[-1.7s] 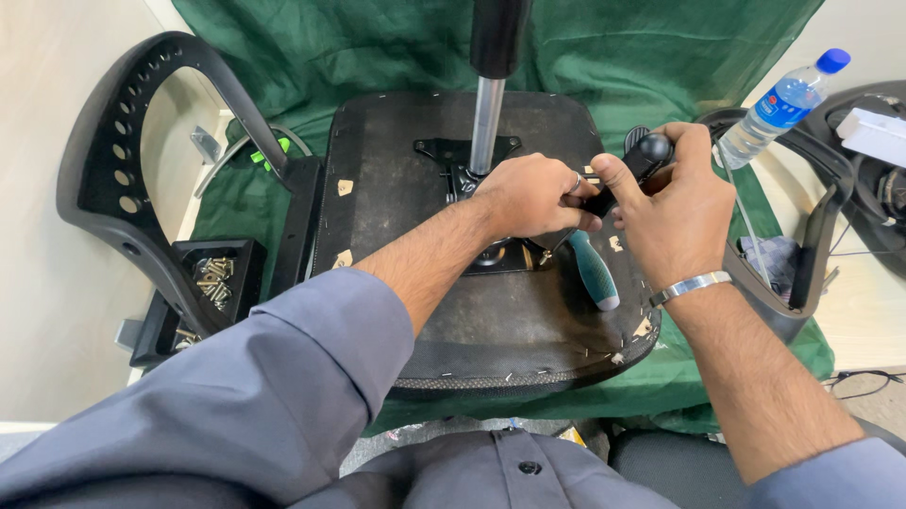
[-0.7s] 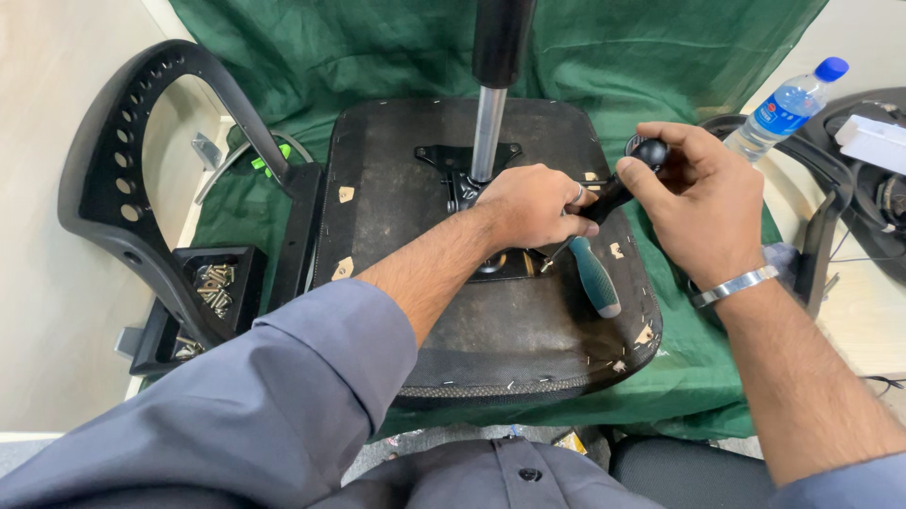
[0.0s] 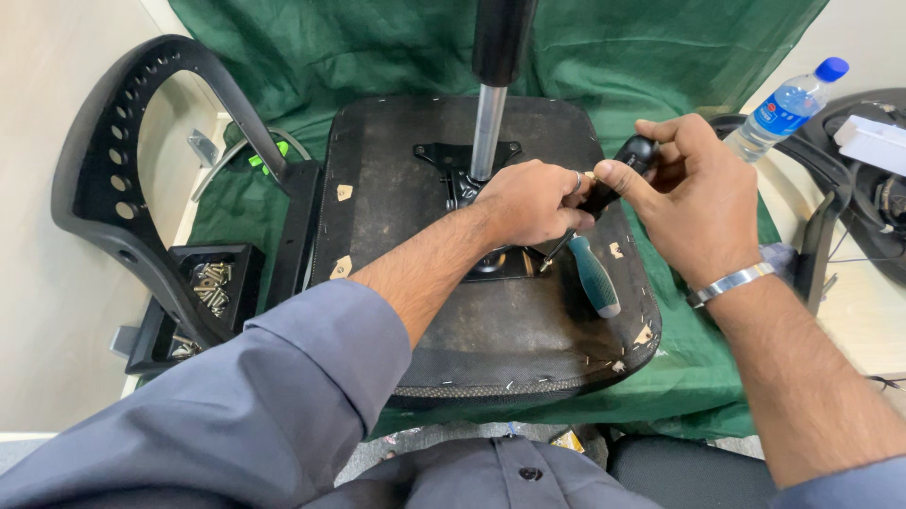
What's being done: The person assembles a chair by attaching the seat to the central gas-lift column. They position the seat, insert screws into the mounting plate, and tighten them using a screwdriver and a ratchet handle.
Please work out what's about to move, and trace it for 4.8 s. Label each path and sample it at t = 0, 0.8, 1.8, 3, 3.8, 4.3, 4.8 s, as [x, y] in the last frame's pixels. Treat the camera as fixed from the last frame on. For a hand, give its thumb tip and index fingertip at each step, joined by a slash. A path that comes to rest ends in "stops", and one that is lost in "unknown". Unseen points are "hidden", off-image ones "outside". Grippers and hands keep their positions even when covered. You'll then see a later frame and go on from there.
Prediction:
left hand: [585, 225]/[572, 211] [591, 219]/[589, 201] [603, 229]/[582, 201] [591, 225]/[585, 205] [595, 233]/[587, 201] [598, 225]/[600, 198] [597, 235]/[586, 206]
right hand: [609, 168]/[650, 144] [626, 168]/[644, 124] [611, 164]/[644, 140] [617, 172]/[640, 139] [609, 170]/[649, 153] [614, 169]/[649, 150] [616, 179]/[636, 149]

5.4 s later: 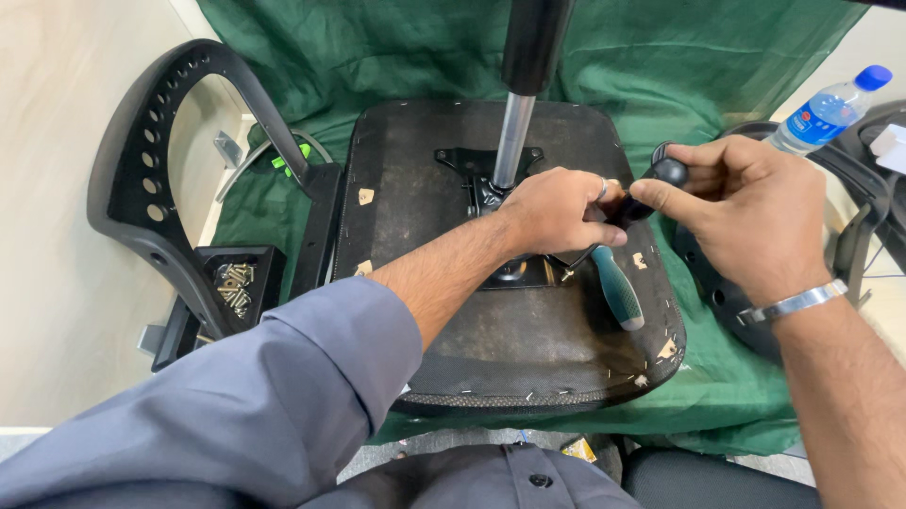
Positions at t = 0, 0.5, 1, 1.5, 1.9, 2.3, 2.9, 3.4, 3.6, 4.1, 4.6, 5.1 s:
left hand: [625, 244]/[618, 211] [624, 255]/[613, 222] [633, 236]/[626, 209] [624, 237]/[621, 210] [623, 243]/[615, 213] [609, 231]/[615, 208] [614, 239]/[615, 211] [611, 240]/[616, 210] [618, 251]/[610, 215] [619, 251]/[622, 202] [626, 242]/[621, 212] [617, 224]/[625, 203]
right hand: [643, 184]/[676, 162] [647, 192]/[677, 169] [655, 183]/[659, 154] [649, 186]/[663, 156] [640, 186]/[660, 150] [630, 186]/[662, 153] [633, 172]/[672, 154] [635, 178]/[661, 157] [634, 177]/[675, 166] [639, 180]/[673, 161] [646, 183]/[674, 154] [650, 184]/[677, 146]

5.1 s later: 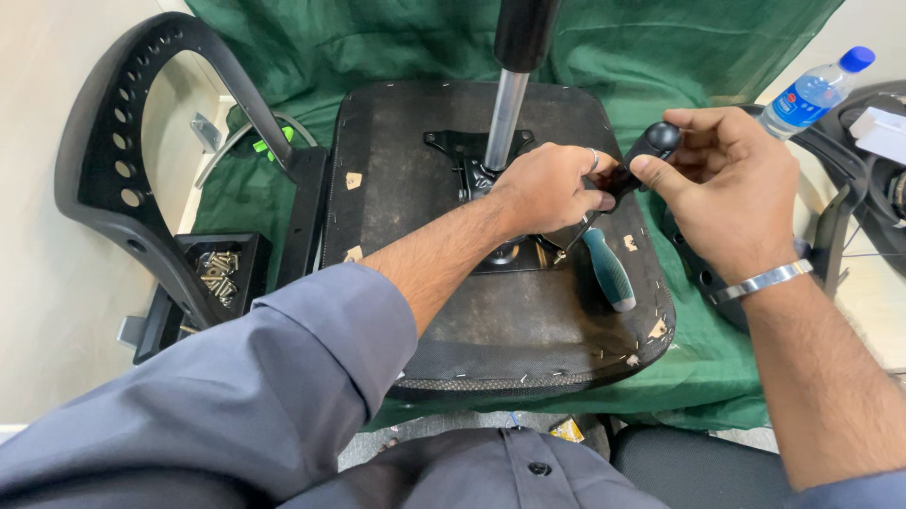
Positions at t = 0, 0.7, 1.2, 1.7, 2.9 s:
black-handled screwdriver: [621, 182] [622, 180] [619, 185] [621, 188] [469, 297]
left hand: [609, 205]/[616, 183] [611, 206]/[618, 181] [607, 215]/[617, 186] [616, 217]/[616, 194] [462, 314]/[461, 287]
right hand: [643, 162]/[670, 124] [642, 160]/[673, 125] [644, 160]/[675, 139] [633, 167]/[665, 131] [655, 295]/[626, 240]

